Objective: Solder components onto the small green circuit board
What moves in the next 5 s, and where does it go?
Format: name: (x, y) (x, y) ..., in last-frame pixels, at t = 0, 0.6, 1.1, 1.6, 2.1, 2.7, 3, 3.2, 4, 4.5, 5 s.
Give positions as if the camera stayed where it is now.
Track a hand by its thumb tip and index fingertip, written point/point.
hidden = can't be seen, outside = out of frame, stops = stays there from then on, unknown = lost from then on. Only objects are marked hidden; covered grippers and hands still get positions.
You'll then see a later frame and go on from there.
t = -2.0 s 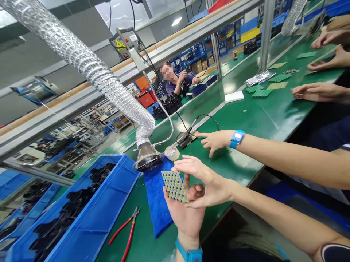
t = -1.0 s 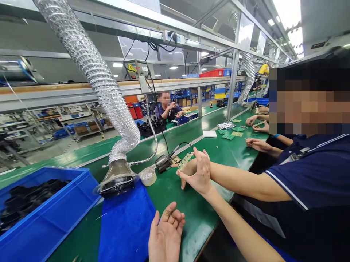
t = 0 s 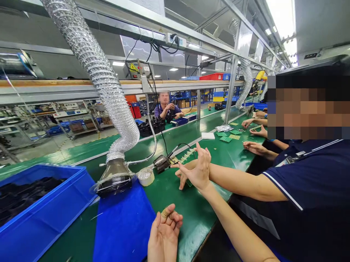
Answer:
small pale green circuit board: (188, 155) (157, 204) (154, 211) (179, 170) (184, 167) (193, 156) (205, 150) (212, 149) (232, 144) (246, 140) hidden
small green circuit board: (189, 183) (189, 183) (189, 183) (189, 183) (189, 183) (189, 183) (189, 183) (189, 183) (191, 176) (189, 176) (187, 175)
left hand: (162, 211)/(171, 206) (144, 219)/(148, 207) (141, 221)/(147, 210) (142, 224)/(143, 216) (147, 222)/(148, 218) (152, 222)/(153, 218) (156, 221)/(157, 218) (158, 221)/(160, 218) (164, 218)/(164, 218) (164, 222)/(163, 220) outside/(138, 242)
right hand: (180, 161)/(196, 144) (155, 219)/(156, 190) (152, 224)/(150, 193) (179, 176)/(191, 153) (175, 173)/(196, 160) (186, 161)/(207, 147) (197, 155)/(218, 143) (203, 152)/(227, 141) (185, 178)/(195, 162) stops

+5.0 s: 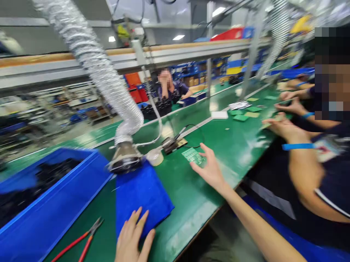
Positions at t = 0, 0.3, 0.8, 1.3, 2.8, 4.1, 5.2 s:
small green circuit board: (193, 156) (170, 176) (174, 175) (173, 177) (170, 182) (170, 187) (162, 205)
left hand: (151, 230)/(149, 212) (167, 237)/(159, 210) (156, 202)/(152, 184) (146, 188)/(150, 186) (169, 214)/(170, 216) (149, 190)/(154, 183) (153, 228)/(148, 185)
right hand: (191, 162)/(199, 144) (176, 174)/(174, 165) (182, 173)/(179, 165) (181, 176)/(177, 168) (178, 176)/(170, 176) (176, 184)/(171, 175) (171, 220)/(160, 186)

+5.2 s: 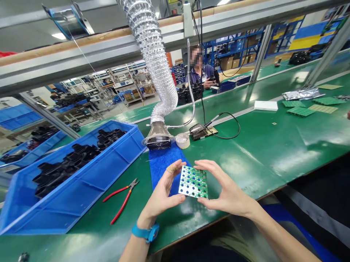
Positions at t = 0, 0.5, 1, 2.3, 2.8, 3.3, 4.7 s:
small green circuit board: (194, 182) (193, 183) (192, 181) (165, 161) stops
soldering iron with black cord: (211, 122) (211, 122) (211, 122) (211, 122) (212, 121) (213, 119) (197, 151)
thin silver solder wire: hidden hidden hidden hidden (147, 163) (150, 169) (151, 151)
left hand: (186, 197)/(181, 162) (187, 199)/(181, 163) (185, 196)/(179, 163) (145, 178)/(147, 176) (143, 164)/(144, 166) (152, 172)/(151, 175) (147, 152)/(148, 155)
right hand: (201, 197)/(195, 164) (201, 197)/(195, 166) (198, 192)/(195, 164) (158, 166)/(169, 150) (211, 120)/(212, 121) (208, 118)/(208, 121) (187, 147)/(183, 145)

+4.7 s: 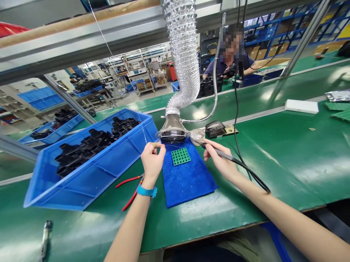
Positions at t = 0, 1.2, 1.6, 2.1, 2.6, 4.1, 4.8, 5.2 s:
soldering iron with black cord: (218, 151) (204, 152) (203, 152) (204, 152) stops
thin silver solder wire: (166, 145) (168, 147) (171, 147) (173, 147) (171, 146) stops
left hand: (162, 145)/(163, 148) (164, 147)/(164, 150) (167, 147)/(168, 150) (169, 146)/(170, 149) (166, 146)/(167, 149) stops
right hand: (207, 145)/(201, 142) (196, 148)/(191, 148) (196, 149)/(190, 149) (197, 148)/(190, 149) stops

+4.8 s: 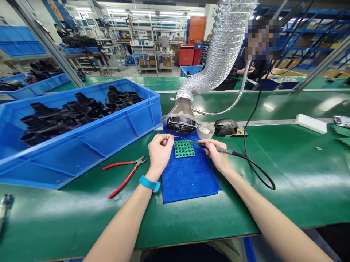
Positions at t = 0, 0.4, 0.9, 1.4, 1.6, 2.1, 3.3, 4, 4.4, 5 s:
soldering iron with black cord: (215, 148) (219, 149) (219, 151) (217, 151) (217, 152) (217, 152) (230, 147) (220, 158) (219, 157) (217, 157)
thin silver solder wire: (176, 136) (177, 136) (179, 139) (180, 140) (181, 140) (182, 141) (180, 140) (182, 143) (183, 143) (186, 144)
left hand: (171, 136)/(173, 139) (172, 136)/(173, 139) (175, 138)/(176, 141) (175, 139)/(177, 142) (177, 140)/(179, 143) (179, 140)/(181, 143) (177, 139)/(178, 142) (178, 141)/(179, 145) (179, 142)/(180, 145) (183, 144)/(184, 148)
right hand: (206, 143)/(198, 143) (210, 143)/(202, 144) (209, 146)/(200, 146) (207, 146)/(199, 146) (207, 146)/(199, 147) (207, 146)/(199, 147) (225, 136)/(218, 130) (210, 151)/(201, 152) stops

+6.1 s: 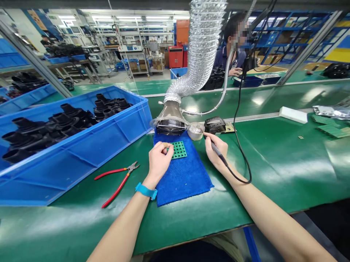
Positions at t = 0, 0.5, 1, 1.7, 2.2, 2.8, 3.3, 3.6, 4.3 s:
soldering iron with black cord: (213, 146) (212, 161) (210, 160) (209, 162) (210, 163) (209, 161) (210, 161) (211, 160) (219, 146)
right hand: (210, 138)/(203, 135) (203, 153)/(193, 156) (201, 154)/(192, 157) (200, 154)/(191, 157) (200, 155)/(192, 158) (199, 154)/(191, 157) (200, 154)/(192, 157) (202, 154)/(193, 157) (214, 135)/(208, 129)

